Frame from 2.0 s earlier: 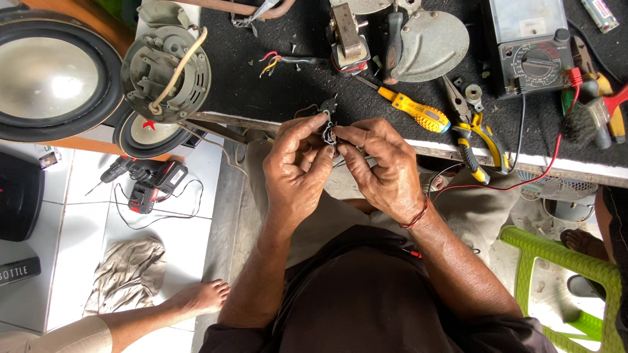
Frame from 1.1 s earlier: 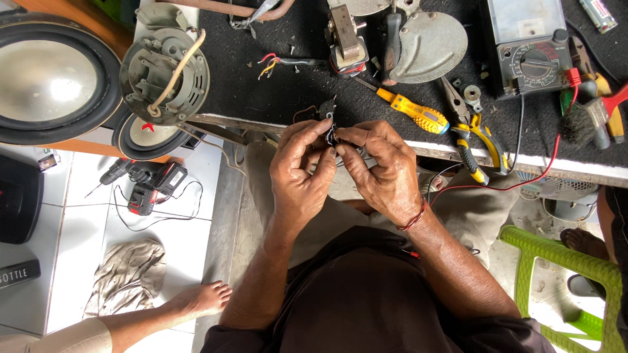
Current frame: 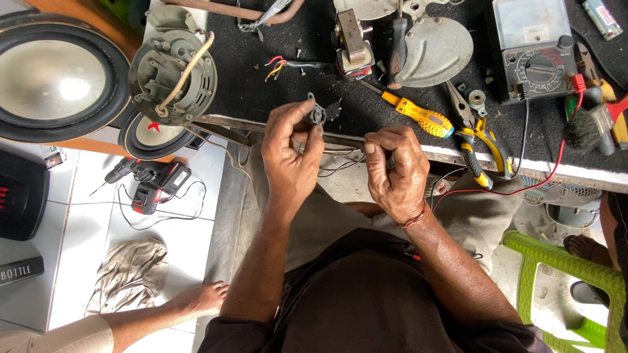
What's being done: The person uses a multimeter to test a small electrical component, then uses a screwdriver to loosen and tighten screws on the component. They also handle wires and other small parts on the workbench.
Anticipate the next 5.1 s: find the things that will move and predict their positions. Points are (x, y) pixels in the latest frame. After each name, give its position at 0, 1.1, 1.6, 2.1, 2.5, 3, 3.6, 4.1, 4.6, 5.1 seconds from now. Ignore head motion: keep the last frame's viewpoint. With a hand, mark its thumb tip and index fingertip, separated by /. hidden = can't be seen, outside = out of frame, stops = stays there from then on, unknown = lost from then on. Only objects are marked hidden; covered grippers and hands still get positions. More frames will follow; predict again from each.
small black switch housing: (317, 114) (309, 96) stops
left hand: (315, 127)/(308, 99) (311, 111)/(308, 86) (339, 164)/(343, 145) (363, 175)/(366, 167) (364, 175)/(364, 165) (365, 177)/(365, 170) (362, 178)/(363, 174) (359, 177)/(362, 175) (357, 175)/(359, 175) (356, 169)/(363, 164)
right hand: (372, 141)/(369, 138) (374, 152)/(371, 147) (382, 176)/(379, 167) (389, 179)/(379, 170) (373, 181)/(369, 176) (373, 181)/(373, 174) (374, 185)/(373, 179) (371, 186)/(367, 180) (367, 188)/(365, 185) (371, 179)/(368, 170)

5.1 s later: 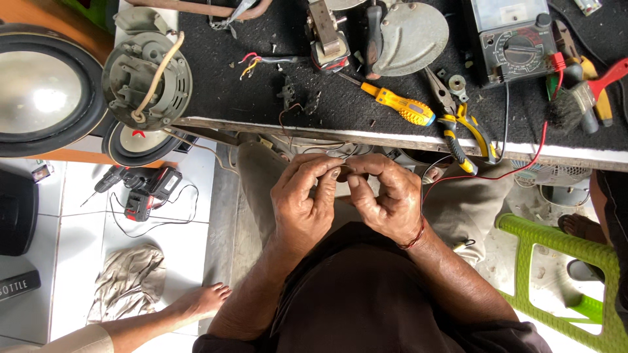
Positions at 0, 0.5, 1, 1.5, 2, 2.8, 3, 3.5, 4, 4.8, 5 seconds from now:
small black switch housing: (286, 94) (286, 94) (286, 94) (286, 94) (286, 94) (287, 92) (281, 88) (273, 108) (322, 145) (333, 154) (334, 155)
tiny copper contact piece: (343, 171) (343, 166) (349, 163) (349, 163) (351, 162) (344, 185) (343, 184) (346, 184) (345, 167) (346, 158) (346, 160)
left hand: (335, 164)/(341, 159) (331, 167)/(342, 159) (341, 169)/(347, 161) (342, 173)/(348, 159) (343, 175)/(348, 160) (291, 100)/(289, 76) (281, 98)/(282, 75) (274, 124)/(264, 98) (321, 161)/(318, 135) (333, 166)/(325, 139) (332, 167)/(327, 141)
right hand: (351, 174)/(348, 164) (354, 163)/(354, 165) (355, 165)/(355, 168) (354, 164)/(356, 165) (358, 166)/(358, 169) (348, 185)/(348, 185) (348, 184)/(347, 184) (352, 177)/(351, 178) (350, 165)/(351, 162) (356, 156)/(360, 144) (360, 158)/(368, 144)

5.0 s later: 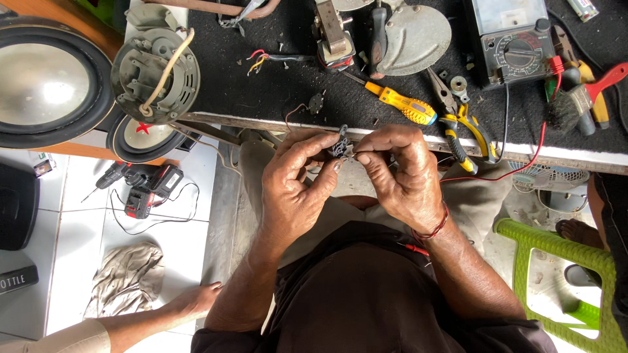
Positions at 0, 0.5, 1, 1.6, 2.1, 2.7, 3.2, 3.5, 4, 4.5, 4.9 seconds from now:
small black switch housing: (339, 148) (339, 150) (338, 152) (340, 152) (344, 152) (345, 154) (343, 156) (343, 157) (347, 158) stops
left hand: (337, 161)/(333, 134) (337, 161)/(335, 136) (335, 161)/(337, 137) (338, 161)/(340, 142) (342, 163)/(341, 143) (341, 161)/(343, 144) (341, 164)/(342, 147) (340, 163)/(341, 149) (342, 165)/(344, 148) (342, 165)/(343, 145) (343, 165)/(349, 146)
right hand: (365, 152)/(373, 138) (357, 153)/(371, 137) (354, 152)/(367, 133) (353, 154)/(369, 131) (351, 156)/(367, 134) (353, 157)/(365, 135) (348, 157)/(349, 151) (351, 159)/(349, 154) (358, 162)/(353, 155) (354, 163)/(355, 153) (358, 159)/(360, 156)

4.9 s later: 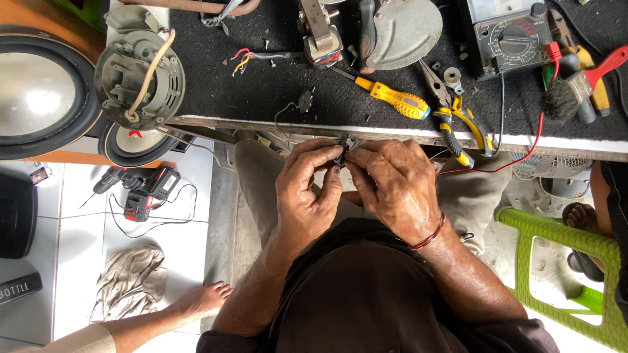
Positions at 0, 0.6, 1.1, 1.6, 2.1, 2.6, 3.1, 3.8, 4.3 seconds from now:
small black switch housing: (341, 156) (340, 156) (268, 137) (267, 140) (290, 138) (295, 133) stops
round switch cover with brown wire: (305, 101) (305, 101) (305, 101) (304, 101) (326, 110) (330, 99) stops
tiny copper contact piece: hidden (340, 156) (269, 138) (268, 140) (291, 139) (296, 133) stops
left hand: (333, 165)/(338, 146) (335, 165)/(333, 146) (265, 151)/(259, 132) (262, 151)/(258, 134) (286, 150)/(282, 135) (290, 145)/(286, 128) stops
right hand: (347, 159)/(349, 156) (350, 160)/(352, 152) (330, 111)/(326, 100) (310, 103)/(300, 99) (336, 116)/(332, 99) (340, 107)/(334, 84) (338, 98)/(329, 79) (333, 101)/(329, 84) (334, 102)/(329, 85)

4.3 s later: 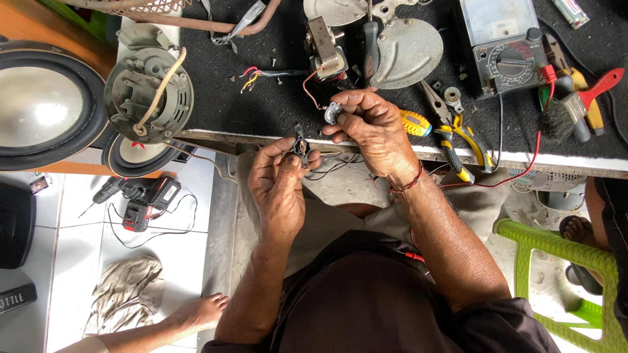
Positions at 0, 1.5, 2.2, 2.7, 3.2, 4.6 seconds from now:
small black switch housing: (300, 146) (304, 144) (312, 148) stops
round switch cover with brown wire: (333, 113) (325, 133) (322, 139) (322, 142) (317, 143) (317, 144)
left hand: (296, 159)/(293, 143) (300, 155)/(297, 141) (310, 158)/(306, 143) stops
right hand: (339, 118)/(335, 102) (336, 141)/(334, 128) (335, 141)/(332, 136) (333, 146)/(333, 145) (328, 148)/(326, 148) (330, 154)/(332, 141)

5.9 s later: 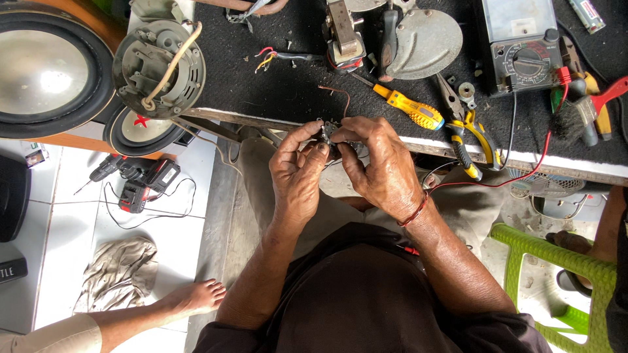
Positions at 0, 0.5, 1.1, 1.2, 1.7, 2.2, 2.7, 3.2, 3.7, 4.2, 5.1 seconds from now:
small black switch housing: (326, 135) (327, 139) (329, 139) (330, 138) (333, 151) (338, 156) (338, 150) (343, 151) (316, 137) (311, 87) (308, 87)
round switch cover with brown wire: (332, 130) (332, 135) (334, 135) (335, 135) (337, 147) (342, 148) (341, 145) (346, 147) (322, 140) (318, 90) (313, 89)
yellow-handled screwdriver: (404, 105) (404, 105) (404, 105) (404, 105) (404, 105) (404, 105) (404, 105) (404, 105) (404, 105) (405, 110) (377, 142)
left hand: (324, 145)/(320, 126) (324, 143)/(323, 124) (325, 142)/(325, 121) (326, 144)/(325, 123) (326, 152)/(326, 139) (330, 160)/(329, 148) (335, 163)/(335, 149) (338, 161)/(339, 159) (325, 147)/(324, 134) (316, 93)/(309, 78) (313, 92)/(305, 76)
right hand: (341, 145)/(343, 124) (345, 146)/(344, 117) (344, 149)/(350, 116) (342, 150)/(351, 119) (346, 158)/(358, 133) (343, 167)/(348, 152) (345, 174)/(341, 170) (355, 177)/(350, 176) (365, 160)/(367, 145) (408, 119)/(412, 99) (379, 156)/(385, 143)

